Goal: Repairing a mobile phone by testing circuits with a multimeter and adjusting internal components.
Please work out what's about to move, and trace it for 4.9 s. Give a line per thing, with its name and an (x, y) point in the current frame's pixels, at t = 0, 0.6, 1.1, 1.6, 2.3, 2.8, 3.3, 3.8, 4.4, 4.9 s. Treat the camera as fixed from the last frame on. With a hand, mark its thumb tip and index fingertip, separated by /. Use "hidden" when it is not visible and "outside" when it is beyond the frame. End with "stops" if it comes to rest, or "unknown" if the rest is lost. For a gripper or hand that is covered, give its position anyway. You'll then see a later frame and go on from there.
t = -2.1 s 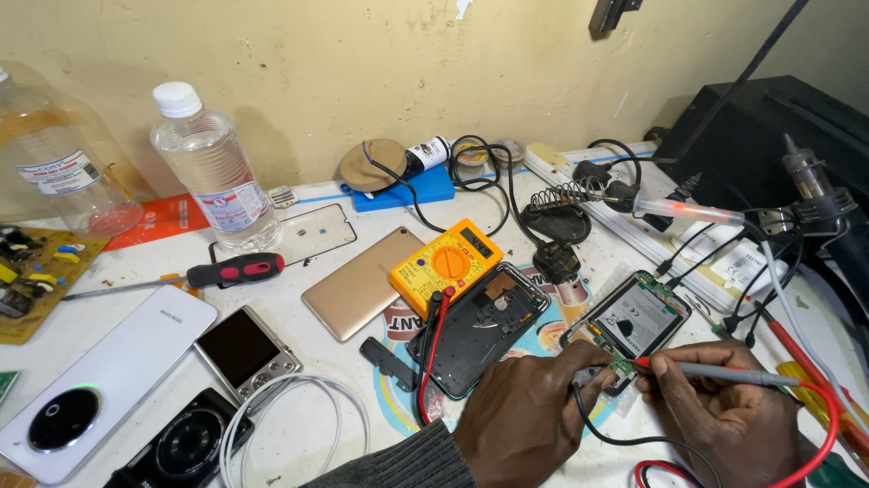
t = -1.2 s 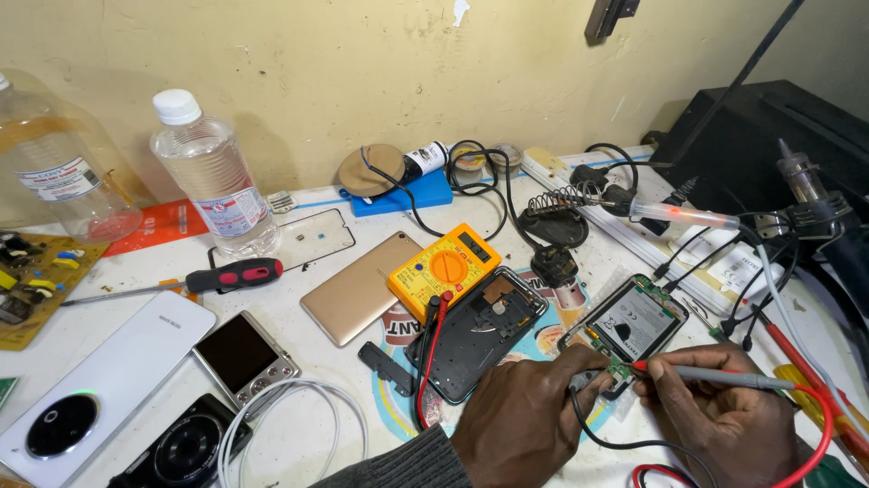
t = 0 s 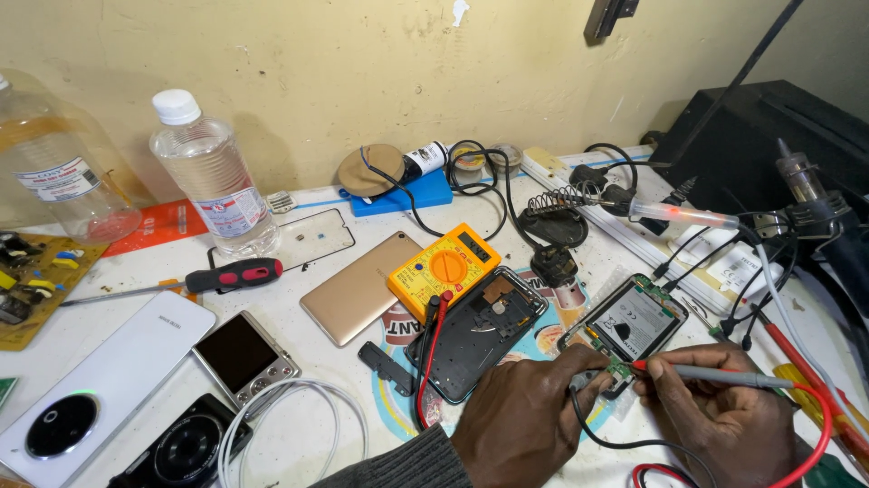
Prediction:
opened black smartphone: (626, 331) (626, 331) (626, 331) (626, 331) (631, 332) (669, 339) (681, 340) (679, 347) (676, 351) (682, 356)
grey multimeter probe with red lead: (711, 375) (764, 386) (607, 448) hidden hidden hidden hidden hidden hidden hidden
grey multimeter probe with black lead: (582, 378) (610, 367) (613, 405) (602, 426) hidden hidden hidden hidden hidden hidden
left hand: (603, 382)/(605, 362) (626, 370)/(607, 372) (631, 415)/(637, 411) (576, 442)/(614, 398) (630, 401)/(598, 300) (706, 375)/(644, 306) (638, 362)/(690, 324) (637, 359)/(678, 343) (645, 376)/(671, 348) (655, 378)/(677, 351)
right hand: (655, 364)/(656, 368) (708, 361)/(704, 364) (612, 450)/(595, 446) (669, 369)/(684, 410) (677, 365)/(655, 339) (710, 363)/(697, 318) (706, 354)/(721, 322) (715, 383)/(713, 364) (716, 387)/(700, 366) (704, 381)/(696, 370)

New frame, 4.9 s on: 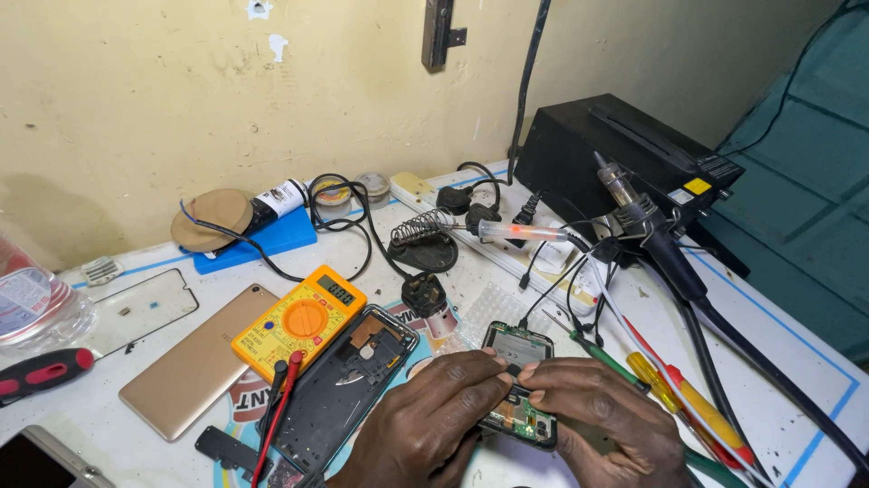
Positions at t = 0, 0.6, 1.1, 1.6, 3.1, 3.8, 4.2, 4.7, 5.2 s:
opened black smartphone: (516, 384) (511, 348) (491, 326) (494, 336) (475, 329) stops
left hand: (485, 418)/(509, 382) (473, 365)/(490, 342) (449, 314)/(460, 316) (442, 323)/(460, 321) (415, 320)/(436, 318) (419, 322)/(432, 311) (444, 360)/(427, 303) (457, 377)/(433, 310) (414, 310)/(428, 300)
right hand: (536, 407)/(529, 396) (541, 361)/(539, 319) (530, 314)/(519, 302) (526, 306)/(508, 308) (429, 468)/(427, 356) (430, 449)/(430, 422) (462, 414)/(514, 453) (459, 419)/(525, 451) (481, 380)/(488, 396)

